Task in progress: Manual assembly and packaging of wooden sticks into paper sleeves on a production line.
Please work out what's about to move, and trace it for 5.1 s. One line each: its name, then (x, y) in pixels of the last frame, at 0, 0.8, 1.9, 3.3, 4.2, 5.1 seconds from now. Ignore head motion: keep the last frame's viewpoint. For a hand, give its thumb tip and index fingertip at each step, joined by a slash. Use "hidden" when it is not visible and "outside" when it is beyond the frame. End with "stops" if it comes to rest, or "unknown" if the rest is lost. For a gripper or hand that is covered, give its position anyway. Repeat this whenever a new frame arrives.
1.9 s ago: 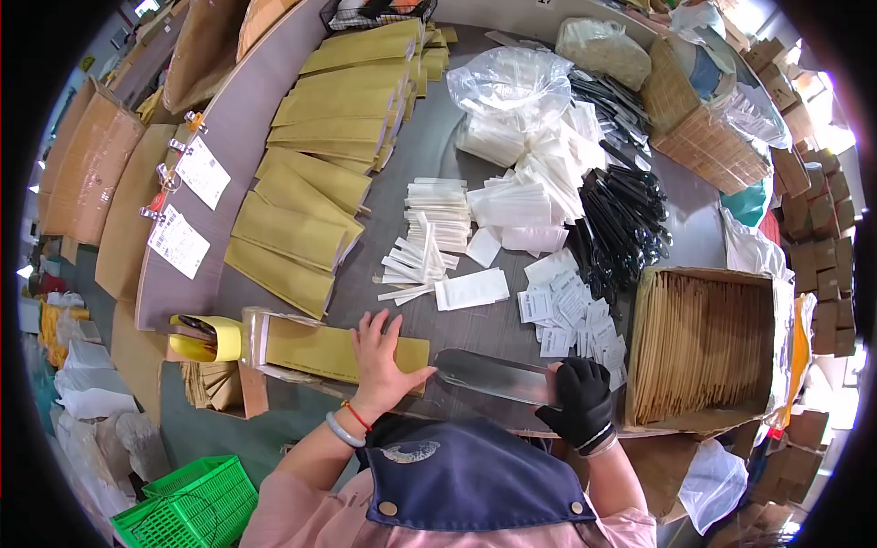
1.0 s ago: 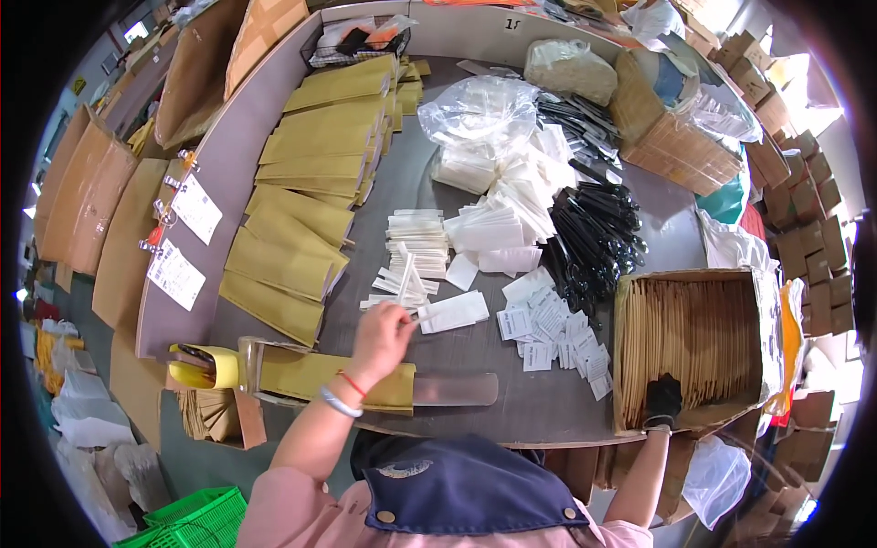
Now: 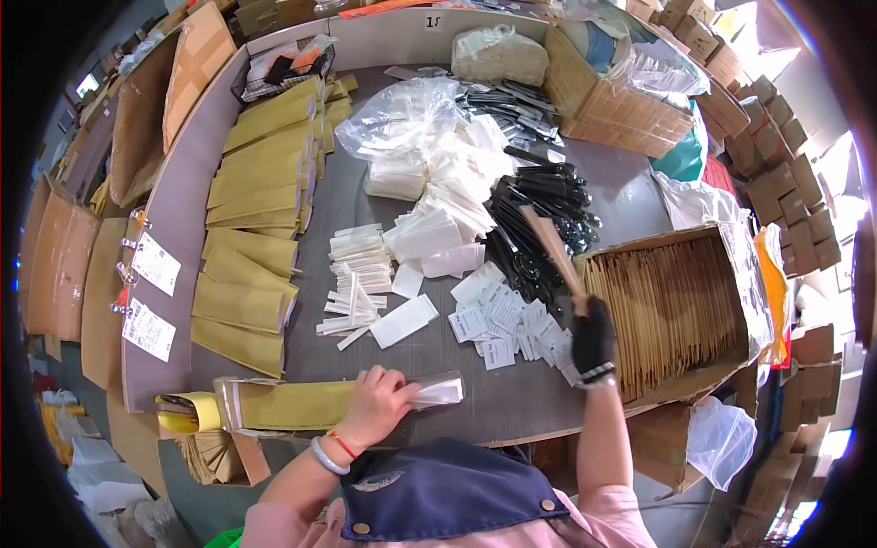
clear plastic guide scoop: (428, 390) (428, 390) (428, 390) (448, 376) (427, 399) (427, 399)
kraft paper sleeve: (304, 406) (304, 406) (334, 403) (245, 313) stops
pair of wooden chopsticks: (555, 255) (629, 279) (431, 403) hidden hidden hidden
small printed white packet: (467, 323) (459, 348) hidden hidden hidden hidden
left hand: (408, 408)/(415, 390) (452, 352)/(452, 336) (413, 419)/(416, 382) (348, 385)/(334, 357) (360, 341)/(355, 335) (394, 341)/(386, 327)
right hand: (576, 311)/(580, 301) (591, 312)/(588, 320) (452, 403)/(441, 393) (498, 404)/(503, 362) (532, 361)/(545, 333) (663, 353)/(663, 351)

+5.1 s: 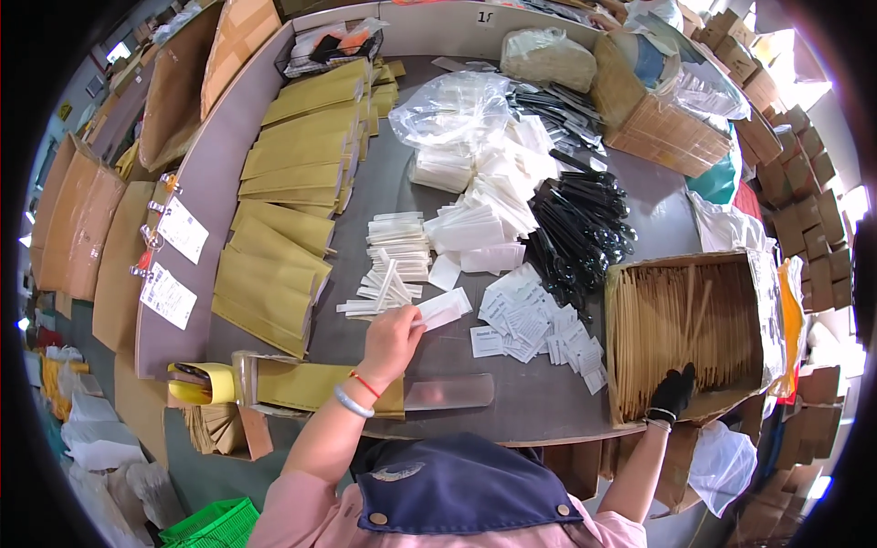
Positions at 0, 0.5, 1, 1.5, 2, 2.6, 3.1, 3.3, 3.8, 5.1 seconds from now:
clear plastic guide scoop: (438, 393) (438, 393) (438, 393) (438, 393) (438, 393) (461, 384) (491, 355) (474, 380) (423, 393) (450, 391)
kraft paper sleeve: (325, 388) (325, 388) (325, 388) (325, 388) (351, 388) (366, 387) (263, 279) stops
pair of wooden chopsticks: (692, 322) (580, 241) (591, 241) (479, 349) (449, 394) hidden hidden hidden hidden hidden
white folded napkin: (441, 310) (449, 394) (449, 394) (449, 394) hidden hidden hidden hidden hidden hidden
white folded napkin: hidden (441, 309) (441, 309) (441, 309) (441, 309) (441, 309) (441, 309) (441, 309) (441, 309) (451, 393)
small printed white packet: (486, 341) (486, 341) (465, 359) (441, 398) hidden hidden hidden hidden hidden hidden
left hand: (422, 331)/(416, 317) (475, 373)/(478, 349) (461, 360)/(458, 349) (420, 426)/(430, 403) (430, 419)/(434, 375) (442, 399)/(453, 390) (335, 330)/(340, 317) (402, 389)/(374, 350) (401, 374)/(376, 335) (434, 402)/(439, 383)
right hand: (679, 371)/(679, 369) (587, 297)/(587, 293) (597, 287)/(599, 287) (498, 389)/(498, 381) (470, 401)/(460, 391) (465, 409)/(472, 371) (538, 391)/(560, 351) (520, 408)/(532, 370) (443, 408)/(447, 370) (651, 363)/(656, 360)

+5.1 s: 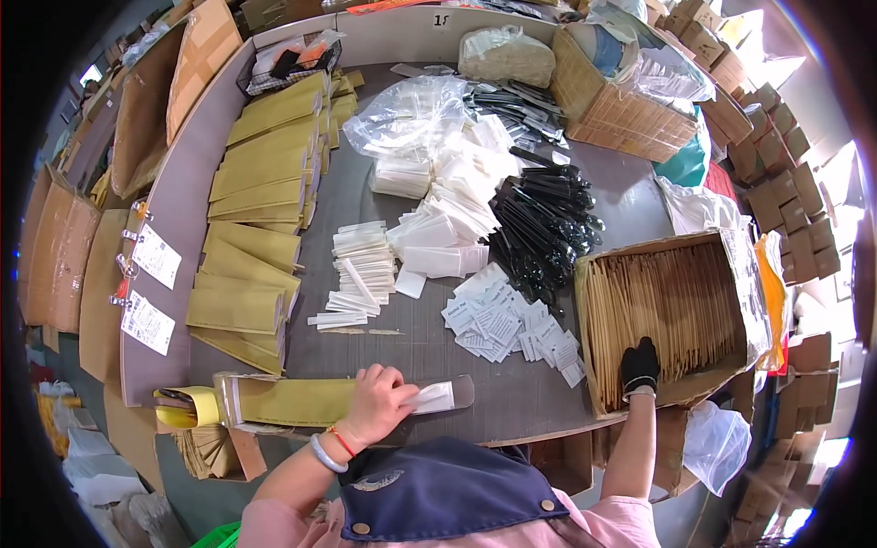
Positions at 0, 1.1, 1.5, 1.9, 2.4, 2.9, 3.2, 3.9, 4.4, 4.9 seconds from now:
clear plastic guide scoop: (432, 396) (432, 396) (432, 396) (432, 396) (432, 396) (434, 392) (454, 358) (395, 399) (417, 396) (417, 396)
kraft paper sleeve: (307, 401) (307, 401) (307, 401) (304, 402) (327, 400) (334, 404) (236, 306) (231, 313) stops
pair of wooden chopsticks: hidden (578, 249) (452, 344) (445, 386) (436, 398) hidden hidden hidden hidden hidden
black plastic spoon: hidden (553, 277) (424, 389) (410, 390) (420, 385) hidden hidden hidden hidden hidden
left hand: (411, 408)/(414, 389) (404, 419)/(408, 395) (397, 432)/(409, 410) (387, 431)/(391, 401) (409, 421)/(410, 379) (412, 409)/(420, 399) (326, 359)/(327, 342) (380, 393)/(346, 350) (348, 329)/(344, 329) (422, 285)/(418, 283)
right hand: (630, 350)/(635, 347) (574, 290)/(576, 298) (476, 380)/(479, 383) (489, 393)/(479, 375) (463, 394)/(463, 387) (449, 413)/(450, 374) (499, 391)/(514, 352) (416, 418)/(419, 377) (618, 351)/(630, 343) (621, 359)/(626, 358)

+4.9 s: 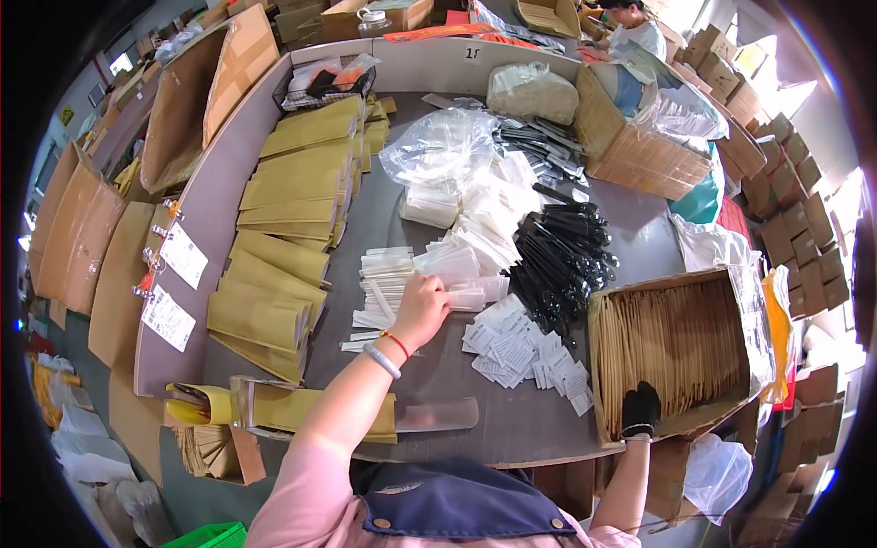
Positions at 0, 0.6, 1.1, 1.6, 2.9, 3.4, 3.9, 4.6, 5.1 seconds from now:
clear plastic guide scoop: (426, 415) (426, 415) (426, 415) (426, 415) (426, 415) (450, 411) (460, 405) (437, 416) (437, 416)
kraft paper sleeve: (318, 412) (318, 412) (318, 412) (318, 412) (355, 410) (334, 398) (264, 287) stops
pair of wooden chopsticks: hidden (698, 339) (527, 281) (618, 285) (457, 416) hidden hidden hidden hidden
white folded napkin: (459, 297) (445, 413) (444, 414) (444, 414) hidden hidden hidden hidden hidden
small printed white packet: hidden hidden (482, 337) (446, 388) hidden hidden hidden hidden hidden
black plastic spoon: hidden hidden hidden (561, 302) (447, 406) hidden hidden hidden hidden
left hand: (448, 309)/(445, 306) (428, 424)/(425, 420) (475, 357)/(482, 326) (444, 404)/(437, 373) (430, 436)/(435, 396) (410, 415)/(421, 407) (404, 415)/(371, 373) (370, 350)/(367, 341) (451, 326)/(450, 323)
right hand: (632, 392)/(636, 392) (665, 387)/(666, 385) (558, 317)/(563, 313) (602, 337)/(598, 342) (477, 417)/(478, 410) (476, 431)/(483, 393) (499, 431)/(512, 393) (506, 396)/(517, 367) (636, 388)/(642, 384)

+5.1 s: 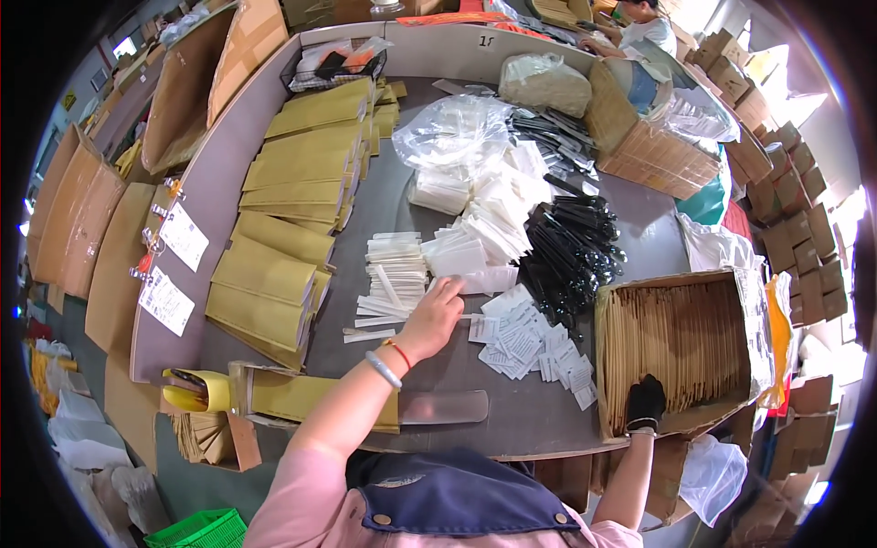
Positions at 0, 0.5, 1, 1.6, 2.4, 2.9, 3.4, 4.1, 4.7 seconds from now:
clear plastic guide scoop: (434, 408) (434, 408) (434, 408) (434, 408) (434, 408) (434, 408) (434, 408) (462, 405) (466, 399)
kraft paper sleeve: (318, 400) (318, 400) (318, 400) (318, 400) (318, 400) (318, 400) (347, 400) (364, 403) (269, 258)
pair of wooden chopsticks: hidden hidden (691, 349) (570, 277) (622, 326) (455, 389) (450, 414) hidden hidden
white folded napkin: hidden hidden (443, 303) (446, 408) (446, 409) (446, 409) hidden hidden hidden
stack of white napkins: (455, 255) (445, 292) stops
small printed white packet: hidden (483, 355) (483, 355) (483, 355) (461, 370) (430, 416) hidden hidden hidden
black plastic spoon: hidden hidden hidden hidden (544, 332) (447, 404) (444, 401) hidden hidden
left hand: (454, 316)/(453, 313) (439, 357)/(438, 353) (436, 322)/(440, 301) (438, 418)/(440, 401) (454, 372)/(452, 362) (410, 437)/(414, 409) (424, 430)/(428, 390) (440, 414)/(443, 414) (404, 406)/(370, 363)
right hand: (636, 384)/(642, 381) (648, 385)/(656, 378) (660, 373)/(660, 371) (576, 316)/(586, 306) (588, 356)/(583, 357) (493, 408)/(492, 389) (472, 418)/(465, 402) (467, 431)/(473, 391) (508, 426)/(516, 388)

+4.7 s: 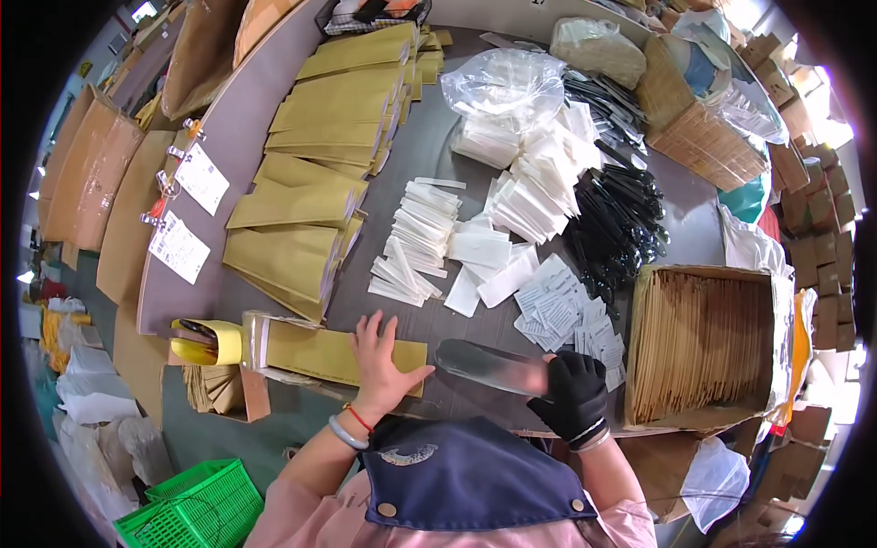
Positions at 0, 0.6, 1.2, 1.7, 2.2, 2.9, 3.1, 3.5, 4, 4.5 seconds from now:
clear plastic guide scoop: (495, 367) (439, 367) (471, 370) stops
pair of wooden chopsticks: hidden hidden hidden hidden (541, 325) (550, 328) (603, 360) (622, 463) (623, 397) (617, 223)
white folded napkin: hidden hidden (480, 248) (492, 258) (511, 354) (506, 365) (491, 371) (471, 365) (480, 373) (480, 373)
left hand: (427, 368)/(395, 320) (425, 344)/(401, 304) (458, 263)/(454, 259) (474, 282)/(469, 275) (491, 366)/(480, 359) (482, 378)/(474, 373) (472, 382)/(464, 375) (441, 368)/(440, 365) (464, 373)/(473, 349) (538, 332)/(556, 308)
right hand: (533, 400)/(548, 361) (455, 389)/(464, 348) (664, 376)/(675, 372) (672, 374)/(676, 369) (548, 366)/(556, 353) (534, 382)/(536, 380) (568, 410)/(570, 413) (603, 486)/(602, 492) (580, 418)/(568, 412) (620, 270)/(634, 264)

